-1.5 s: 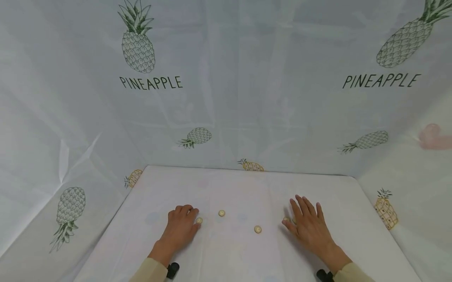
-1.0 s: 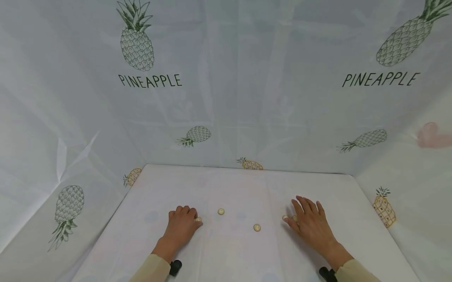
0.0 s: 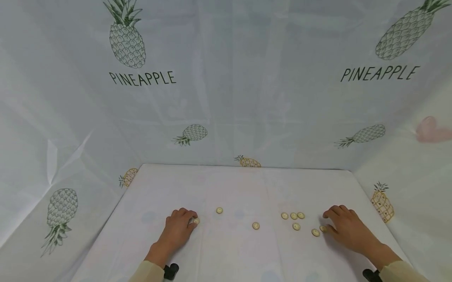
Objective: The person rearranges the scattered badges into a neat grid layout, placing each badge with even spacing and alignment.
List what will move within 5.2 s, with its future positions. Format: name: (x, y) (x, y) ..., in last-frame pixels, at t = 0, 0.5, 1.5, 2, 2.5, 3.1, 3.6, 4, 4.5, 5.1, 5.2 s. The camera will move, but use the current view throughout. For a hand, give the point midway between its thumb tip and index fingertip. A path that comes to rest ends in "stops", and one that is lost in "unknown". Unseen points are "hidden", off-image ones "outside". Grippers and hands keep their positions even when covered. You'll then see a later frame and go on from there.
small round gold badge: (323, 229) (323, 228) (328, 223) (327, 223) (327, 223) (324, 221) (313, 209) (294, 196) (266, 188) (261, 188) (262, 188)
right hand: (330, 226) (327, 231) (335, 229) (334, 229) (334, 229) (331, 226) (319, 212) (298, 199) (271, 190) (265, 192) (265, 192)

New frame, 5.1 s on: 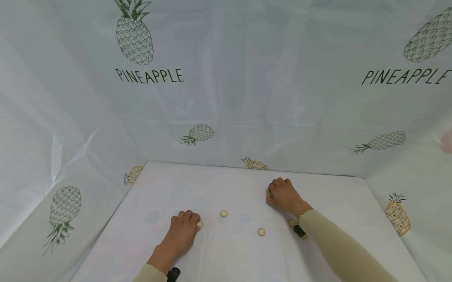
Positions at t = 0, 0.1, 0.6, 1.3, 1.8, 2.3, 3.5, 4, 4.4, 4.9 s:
right hand: (273, 197) (273, 198) (274, 197) (274, 197) (279, 198) (307, 209) (332, 251) (330, 249) (330, 243) (330, 243)

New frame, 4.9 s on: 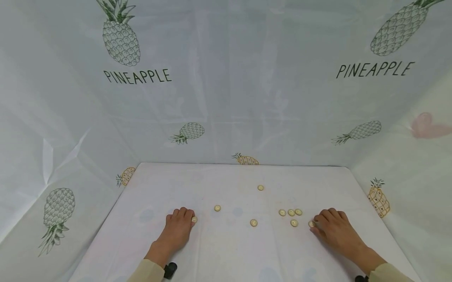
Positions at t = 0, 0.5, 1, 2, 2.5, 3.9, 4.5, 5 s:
small round gold badge: (311, 224) (311, 223) (311, 223) (290, 203) (272, 191) (246, 185) stops
right hand: (317, 229) (317, 228) (316, 227) (296, 205) (277, 193) (252, 189) stops

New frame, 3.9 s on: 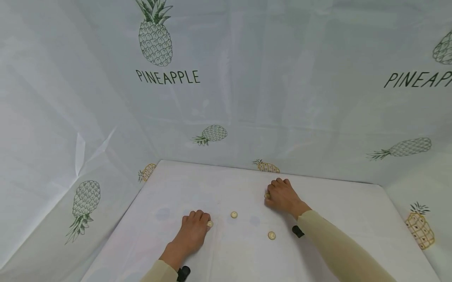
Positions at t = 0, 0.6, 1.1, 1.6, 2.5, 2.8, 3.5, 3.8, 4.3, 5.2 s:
right hand: (273, 199) (272, 199) (274, 198) (300, 206) (330, 235) (329, 235) (331, 232) (332, 233) (333, 233) (332, 229)

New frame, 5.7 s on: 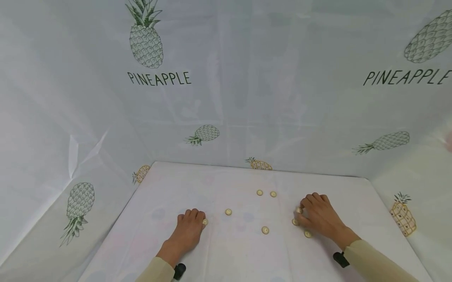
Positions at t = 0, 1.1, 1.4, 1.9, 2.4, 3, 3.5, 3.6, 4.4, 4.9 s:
small round gold badge: (299, 210) (263, 193) (251, 191) (243, 190) stops
right hand: (305, 214) (267, 196) (256, 195) (248, 193) (248, 194) (249, 194) (273, 196) (280, 197) (316, 219) (310, 227)

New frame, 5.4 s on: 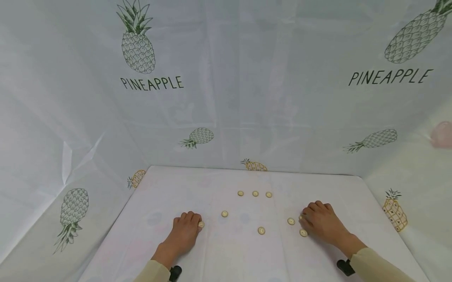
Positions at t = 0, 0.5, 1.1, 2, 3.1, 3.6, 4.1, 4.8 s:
small round gold badge: (301, 218) (301, 218) (301, 217) (292, 209) (270, 205) stops
right hand: (307, 221) (308, 222) (306, 222) (298, 212) (276, 209) (276, 209) (276, 209) (279, 205)

